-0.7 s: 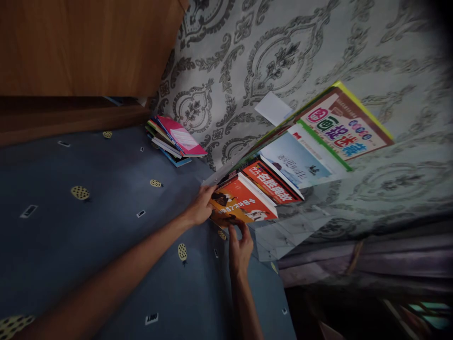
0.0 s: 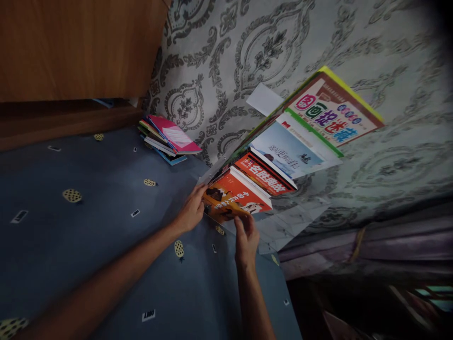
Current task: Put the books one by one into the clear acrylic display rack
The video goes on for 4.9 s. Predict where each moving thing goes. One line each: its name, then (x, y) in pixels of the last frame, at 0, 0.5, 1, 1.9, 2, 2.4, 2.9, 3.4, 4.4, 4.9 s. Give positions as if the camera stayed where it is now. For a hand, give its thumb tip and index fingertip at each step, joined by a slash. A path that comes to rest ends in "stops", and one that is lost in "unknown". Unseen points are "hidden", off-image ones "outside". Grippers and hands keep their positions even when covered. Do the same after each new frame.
left hand: (199, 202)/(210, 185) (199, 203)/(209, 186) (196, 204)/(205, 188) (198, 206)/(210, 187) (198, 207)/(210, 186) (200, 203)/(212, 182) (201, 205)/(211, 182) (200, 200)/(212, 178) (202, 201)/(215, 178) (203, 200)/(216, 178)

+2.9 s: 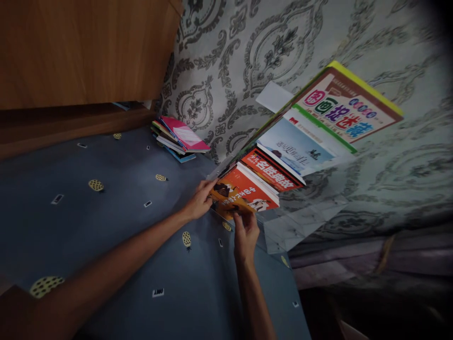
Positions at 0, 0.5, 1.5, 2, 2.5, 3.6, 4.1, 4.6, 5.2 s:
left hand: (209, 200)/(219, 178) (207, 195)/(220, 174) (209, 196)/(222, 174) (210, 195)/(224, 174) (200, 186)/(212, 167) (184, 172)/(188, 165) (191, 154)/(197, 144) (187, 153)/(187, 145) (186, 149)/(186, 151)
right hand: (235, 211)/(239, 205) (244, 210)/(245, 204) (244, 209)/(245, 204) (238, 208)/(243, 203) (242, 209)/(245, 204) (205, 234)/(202, 222) (205, 237)/(203, 226) stops

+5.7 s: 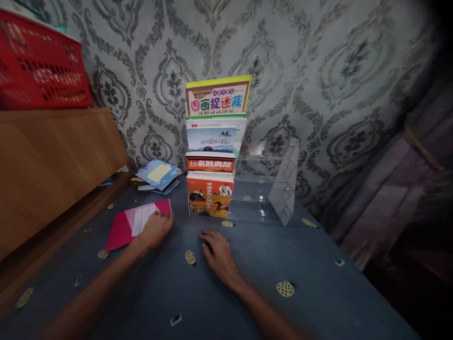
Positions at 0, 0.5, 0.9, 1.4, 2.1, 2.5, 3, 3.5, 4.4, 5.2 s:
pink picture puzzle book: (140, 223) (175, 269) (172, 273) (177, 273) (177, 272) (179, 288) (189, 311) (198, 321) (185, 294) (193, 291)
left hand: (166, 220)/(169, 221) (192, 268)/(196, 266) (155, 245)/(164, 234) (155, 244)/(165, 234) (154, 264)/(155, 242) (151, 283)/(153, 260) outside/(188, 319) outside (163, 282)/(162, 288) (167, 265)/(175, 260)
right hand: (205, 243)/(198, 237) (204, 241)/(195, 233) (159, 265)/(156, 246) (185, 247)/(190, 228) (186, 249)/(191, 230) (191, 262)/(195, 239) (200, 281)/(202, 253) (225, 287)/(213, 283) (213, 239)/(211, 233) (157, 251)/(158, 241)

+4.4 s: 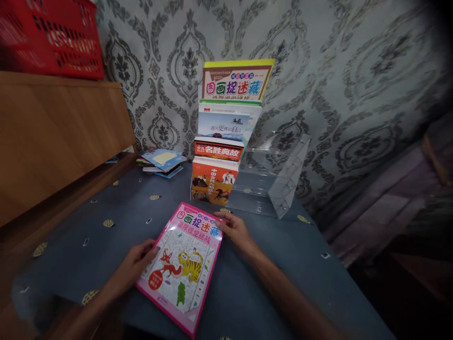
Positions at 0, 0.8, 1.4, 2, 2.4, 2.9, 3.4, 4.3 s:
pink picture puzzle book: (182, 263) (188, 263) (186, 264) (186, 261) (189, 260) (187, 261) (187, 259) (185, 252)
left hand: (164, 250)/(162, 255) (167, 238)/(175, 236) (169, 236)/(177, 226) (199, 247)/(205, 227) (211, 312)/(231, 292) outside/(227, 308) (186, 288)/(199, 259) (160, 239)/(161, 216)
right hand: (212, 220)/(210, 216) (160, 225)/(161, 217) (196, 229)/(195, 216) (209, 216)/(200, 206) (209, 217)/(200, 207) (206, 220)/(199, 209) (197, 234)/(198, 219) (162, 237)/(158, 224)

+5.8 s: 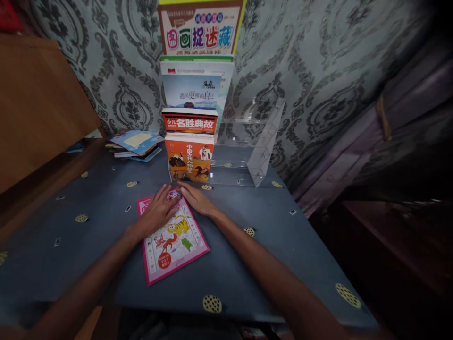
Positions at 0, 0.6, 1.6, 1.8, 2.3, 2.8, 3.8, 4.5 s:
left hand: (177, 208)/(180, 198) (186, 233)/(195, 221) (180, 239)/(192, 232) (170, 224)/(180, 222) (160, 206)/(169, 206) (158, 206)/(168, 207) (161, 215)/(163, 207) (136, 211)/(132, 205)
right hand: (180, 189)/(175, 183) (179, 190)/(174, 185) (183, 216)/(175, 206) (189, 238)/(181, 219) (146, 304)/(147, 260) (145, 319)/(147, 266) (167, 212)/(171, 196) (168, 218)/(176, 200)

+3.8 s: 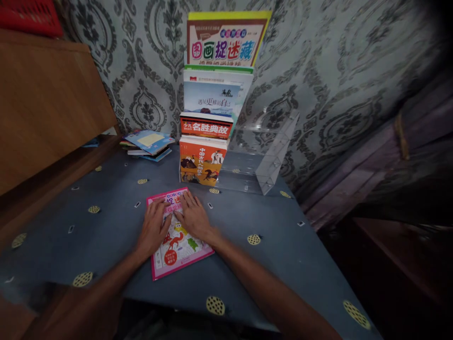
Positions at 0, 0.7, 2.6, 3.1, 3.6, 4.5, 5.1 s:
pink picture puzzle book: (178, 230) (176, 236) hidden (187, 218) (220, 195) (369, 13) (324, 37)
left hand: (170, 213)/(172, 206) (146, 207)/(142, 201) unknown

